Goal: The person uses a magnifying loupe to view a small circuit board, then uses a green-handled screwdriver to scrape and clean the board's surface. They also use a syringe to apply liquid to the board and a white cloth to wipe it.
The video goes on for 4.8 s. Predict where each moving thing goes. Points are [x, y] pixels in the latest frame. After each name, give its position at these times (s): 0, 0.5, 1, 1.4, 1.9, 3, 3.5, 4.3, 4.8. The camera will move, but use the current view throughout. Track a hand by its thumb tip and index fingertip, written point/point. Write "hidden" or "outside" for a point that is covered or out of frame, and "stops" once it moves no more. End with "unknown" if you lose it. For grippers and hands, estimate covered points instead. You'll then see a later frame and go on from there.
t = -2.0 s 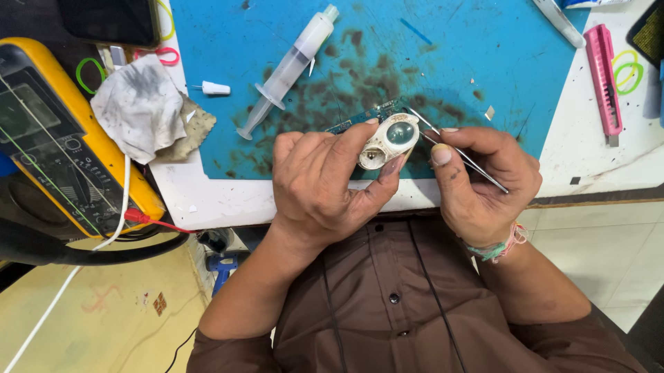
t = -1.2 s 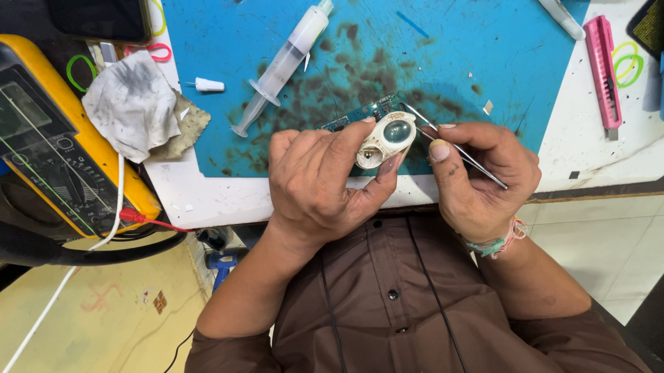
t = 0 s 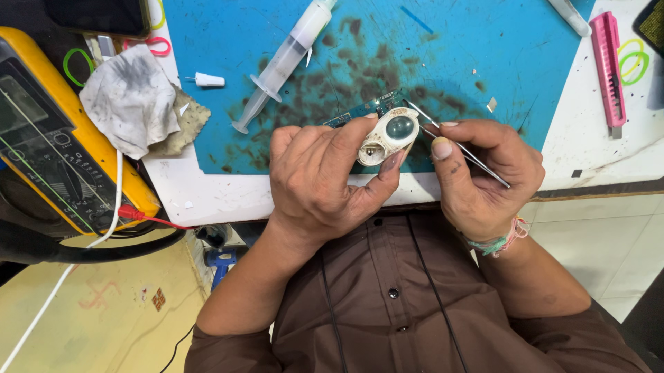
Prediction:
white magnifying loupe: [388, 137] [391, 137] [392, 139] [391, 138] [392, 139] [384, 134] [332, 54] stops
left hand: [400, 150]/[371, 118] [398, 151]/[370, 117] [400, 152]/[371, 118] [399, 150]/[370, 116] [399, 149]/[369, 118] [398, 136]/[360, 101] [367, 153]/[337, 111] [371, 148]/[342, 114] [371, 147]/[341, 112]
right hand: [444, 141]/[452, 134] [439, 144]/[448, 135] [439, 144]/[449, 131] [439, 142]/[449, 135] [440, 142]/[451, 135] [456, 143]/[465, 128] [447, 141]/[455, 129] stops

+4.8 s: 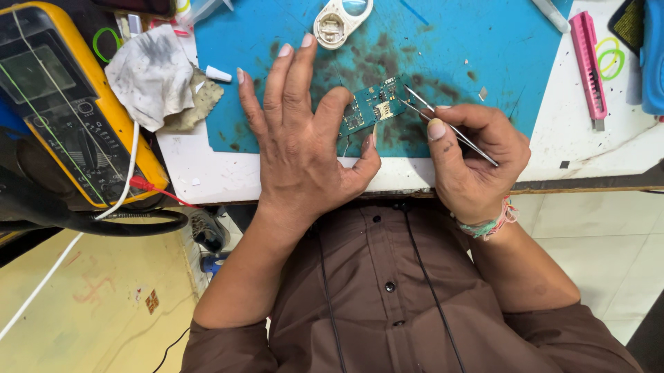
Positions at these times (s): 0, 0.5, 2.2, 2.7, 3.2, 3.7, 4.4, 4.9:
small green circuit board: [371, 106] [375, 106] [376, 93] [377, 99] [372, 97] [376, 92] [380, 65] [384, 52]
curved metal tweezers: [450, 126] [448, 123] [476, 29] stops
green-handled screwdriver-like tool: hidden hidden hidden [476, 138] [468, 128] [465, 129] [478, 117] [477, 108]
left hand: [372, 134]/[346, 100] [373, 134]/[347, 102] [373, 122]/[352, 79] [369, 127]/[351, 87] [368, 127]/[350, 85] [373, 127]/[353, 82] [375, 101]/[358, 56] [379, 97]/[358, 33]

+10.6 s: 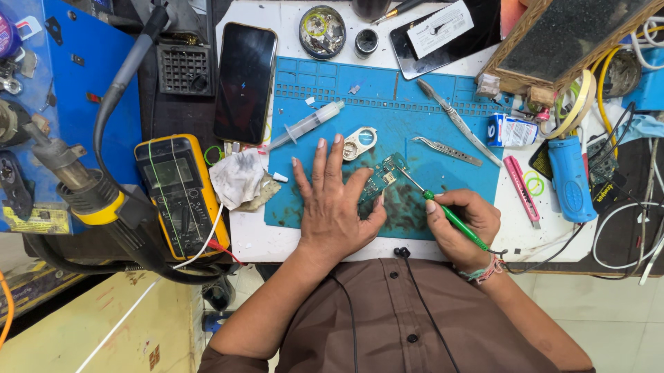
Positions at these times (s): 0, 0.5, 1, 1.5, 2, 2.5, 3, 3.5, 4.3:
small green circuit board: [382, 177] [382, 178] [381, 177] [381, 177] [382, 178] [382, 177] [384, 177] [389, 201] [389, 201]
green-handled screwdriver-like tool: [444, 209] [445, 210] [444, 209] [445, 208] [452, 210] [449, 209] [452, 202] [596, 205] outside
left hand: [380, 201]/[367, 172] [380, 201]/[367, 172] [380, 201]/[367, 171] [380, 201]/[367, 172] [379, 202]/[367, 172] [380, 202]/[367, 172] [379, 202]/[367, 174] [497, 297]/[482, 215] outside/[570, 306]
right hand: [431, 203]/[439, 198] [432, 204]/[438, 199] [432, 203]/[438, 198] [432, 203]/[439, 197] [445, 203]/[452, 195] [436, 204]/[443, 198] [447, 198]/[449, 190] [582, 196]/[615, 158] outside

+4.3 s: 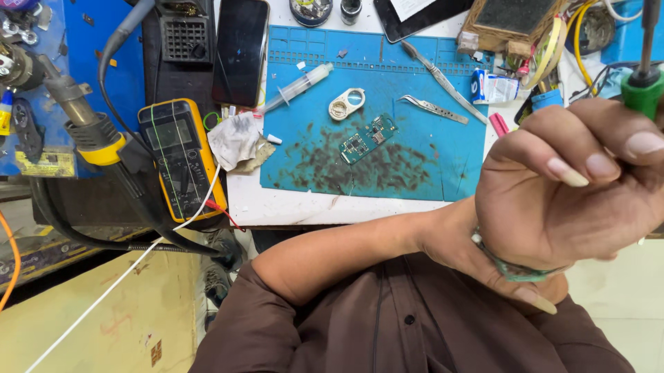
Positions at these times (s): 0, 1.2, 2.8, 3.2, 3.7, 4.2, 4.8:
small green circuit board: [367, 139] [360, 119] [360, 117] stops
green-handled screwdriver-like tool: [642, 91] [434, 161] stops
left hand: [520, 295]/[550, 230] [367, 150]/[369, 133] [368, 150]/[370, 133] [369, 151]/[370, 134] [369, 151]/[370, 134] [369, 151]/[370, 135] [372, 150]/[365, 126]
right hand: outside/[662, 110] [424, 156]/[429, 151] [422, 157]/[425, 151] [422, 157]/[425, 150] [421, 157]/[425, 149] [421, 157]/[424, 150] [428, 155]/[434, 148]

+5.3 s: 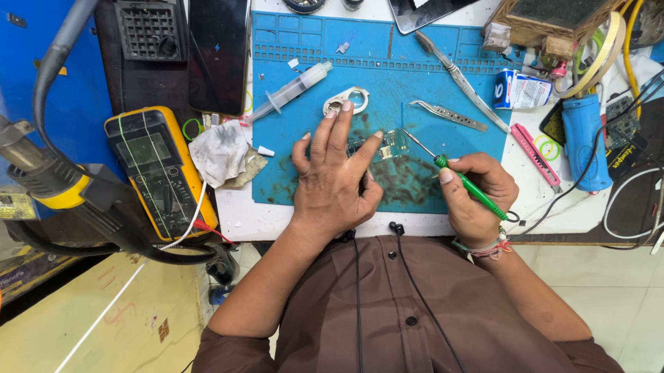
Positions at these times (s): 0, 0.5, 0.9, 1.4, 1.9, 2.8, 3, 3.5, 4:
white magnifying loupe: [345, 103] [345, 103] [345, 103] [345, 103] [345, 103] [345, 103] [345, 103] [345, 103] [370, 136]
green-handled screwdriver-like tool: [455, 174] [464, 184] [461, 184] [460, 184] [460, 184] [459, 184] [459, 183] [465, 182] [469, 177]
left hand: [369, 177]/[377, 138] [375, 179]/[378, 165] [377, 179]/[378, 164] [376, 180]/[379, 164] [376, 179]/[379, 165] [376, 180]/[379, 164] [376, 179]/[379, 165] [368, 159]/[355, 125] [369, 147]/[352, 115]

